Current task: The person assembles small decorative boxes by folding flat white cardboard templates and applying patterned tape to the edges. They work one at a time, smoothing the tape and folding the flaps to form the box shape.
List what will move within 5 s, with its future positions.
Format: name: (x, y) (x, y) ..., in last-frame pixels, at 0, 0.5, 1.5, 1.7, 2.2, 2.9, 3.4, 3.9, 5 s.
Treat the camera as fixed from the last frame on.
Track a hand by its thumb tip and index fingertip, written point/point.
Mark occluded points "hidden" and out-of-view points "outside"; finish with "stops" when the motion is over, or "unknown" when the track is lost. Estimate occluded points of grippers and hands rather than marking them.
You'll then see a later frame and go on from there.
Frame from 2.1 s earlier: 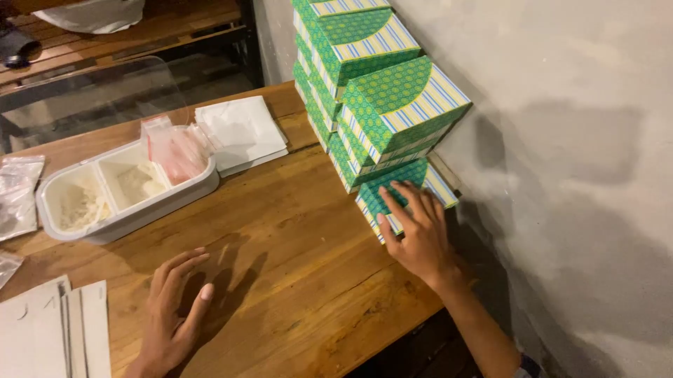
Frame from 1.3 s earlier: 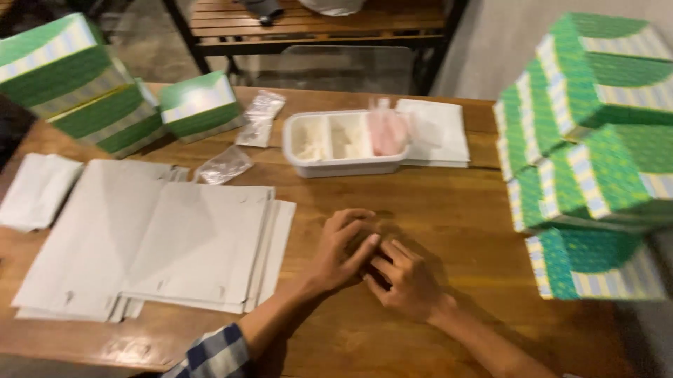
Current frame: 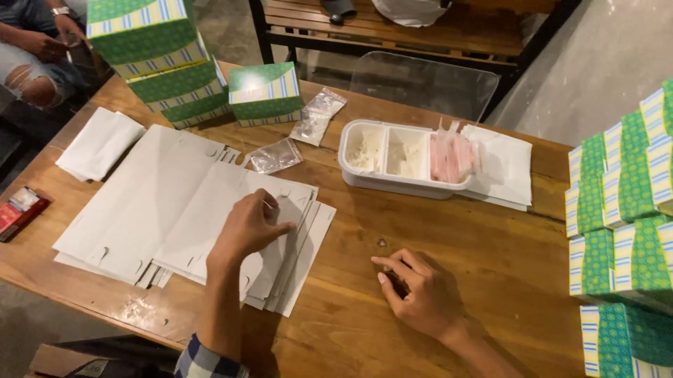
white cardboard box template with green patterned reverse: (184, 213) (184, 211) (153, 214) (185, 232) (292, 256) (330, 278) (336, 267) (354, 276) (425, 298)
flat white cardboard box template: hidden hidden hidden hidden (241, 282) (241, 282) (232, 243) (225, 265) (192, 174)
left hand: (293, 228)/(276, 212) (291, 221)/(278, 210) (222, 204)/(229, 194) (265, 234)/(281, 219) (415, 265)/(417, 237) (392, 265)/(386, 230) (248, 236)/(216, 192) (216, 207)/(210, 196) (157, 129)/(161, 134)
right hand: (383, 273)/(373, 263) (383, 275)/(374, 264) (398, 282)/(387, 277) (404, 294)/(393, 290) (418, 291)/(413, 265) (434, 297)/(432, 276) (452, 280)/(440, 273) (476, 265)/(485, 296) (537, 277)/(550, 302)

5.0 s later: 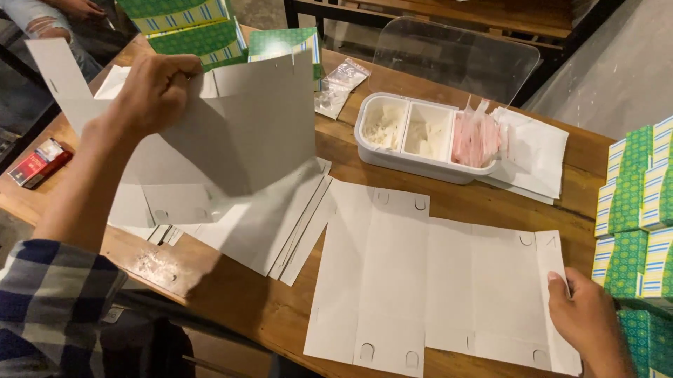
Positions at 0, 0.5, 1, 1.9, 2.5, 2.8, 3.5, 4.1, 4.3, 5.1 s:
white cardboard box template with green patterned reverse: (431, 283) (432, 285) (431, 284) (438, 282) (431, 286) (431, 285) (431, 315) (428, 317) (426, 316) (433, 318)
flat white cardboard box template: (200, 131) (235, 175) (249, 178) (234, 175) (188, 182) (204, 181) stops
left hand: (170, 85)/(175, 91) (249, 111)/(267, 125) (270, 148)/(276, 123) (180, 157)/(151, 141) (125, 148)/(124, 136) (145, 153)/(121, 117) (363, 297)/(334, 246) (360, 301)/(328, 254) (367, 305)/(336, 254) (364, 312)/(311, 271)
right hand: (555, 274)/(566, 302) (550, 268)/(555, 292) (551, 268)/(550, 287) (555, 270)/(559, 278) (552, 268)/(551, 280) (545, 281)/(551, 290) (573, 343)/(561, 352) (502, 352)/(523, 318) (501, 352)/(522, 318) (506, 355)/(525, 321)

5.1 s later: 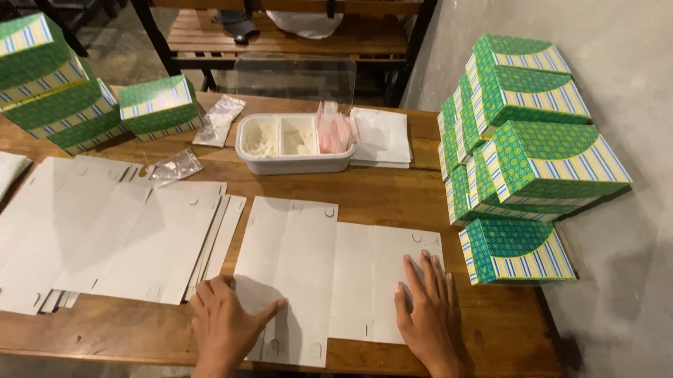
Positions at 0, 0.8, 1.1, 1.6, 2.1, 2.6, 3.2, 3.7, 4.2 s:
white cardboard box template with green patterned reverse: (336, 281) (334, 282) (333, 281) (341, 278) (320, 285) (300, 299) (300, 299) (299, 294) (304, 292)
left hand: (284, 302)/(227, 284) (255, 307)/(219, 306) (266, 311)/(220, 311) (280, 317)/(232, 310) (230, 311)/(224, 293) (222, 312)/(179, 283) (381, 377)/(371, 300) (347, 345)/(344, 291) (346, 336)/(337, 278)
right hand: (399, 289)/(405, 257) (398, 286)/(404, 257) (398, 287)/(404, 257) (400, 287)/(406, 258) (390, 297)/(392, 261) (432, 344)/(430, 330) (389, 356)/(403, 317) (359, 315)/(376, 276) (343, 290)/(352, 252)

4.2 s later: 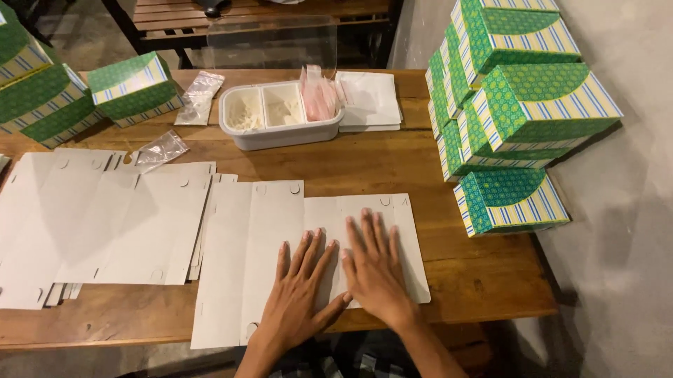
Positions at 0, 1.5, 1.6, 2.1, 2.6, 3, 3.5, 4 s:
left hand: (350, 294)/(335, 241) (279, 249)/(257, 212) (294, 252)/(275, 213) (343, 253)/(314, 200) (345, 252)/(324, 205) (403, 295)/(396, 244) (398, 289)/(384, 236) (391, 295)/(391, 248)
right hand: (342, 253)/(348, 216) (415, 273)/(421, 246) (417, 272)/(420, 246) (423, 269)/(418, 247) (429, 265)/(421, 255) (429, 263)/(420, 252) (405, 270)/(395, 254) (399, 277)/(388, 259)

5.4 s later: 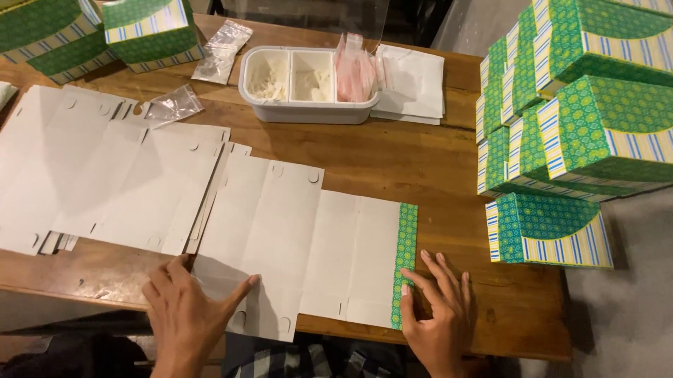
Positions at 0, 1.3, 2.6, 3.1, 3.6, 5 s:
white cardboard box template with green patterned reverse: (308, 252) (266, 241) stops
left hand: (253, 280)/(184, 265) (340, 275)/(335, 216) (361, 270)/(366, 210) (362, 272)/(363, 201) stops
right hand: (406, 289)/(399, 274) (358, 283)/(356, 250) (370, 259)/(387, 264) (378, 211)/(397, 215) (376, 239)/(389, 245) (373, 231)/(386, 232)

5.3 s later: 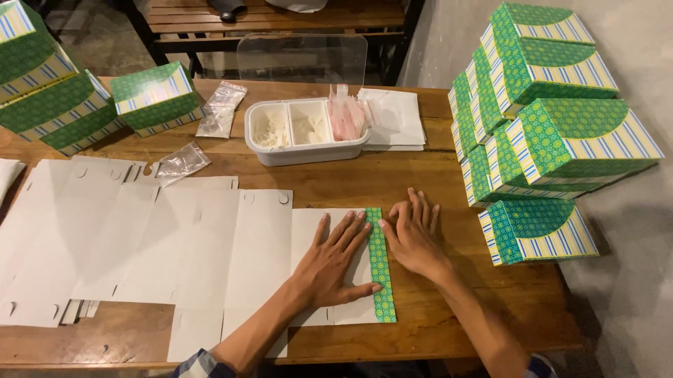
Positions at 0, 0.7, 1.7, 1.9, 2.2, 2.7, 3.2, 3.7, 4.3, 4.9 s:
right hand: (381, 222)/(394, 220) (384, 253)/(395, 251) (383, 257)/(397, 250) (382, 235)/(397, 229) (380, 220)/(395, 216) (386, 270)/(399, 265) (391, 292)/(404, 284) (384, 243)/(399, 236) (383, 225)/(397, 220) (389, 285)/(402, 276)

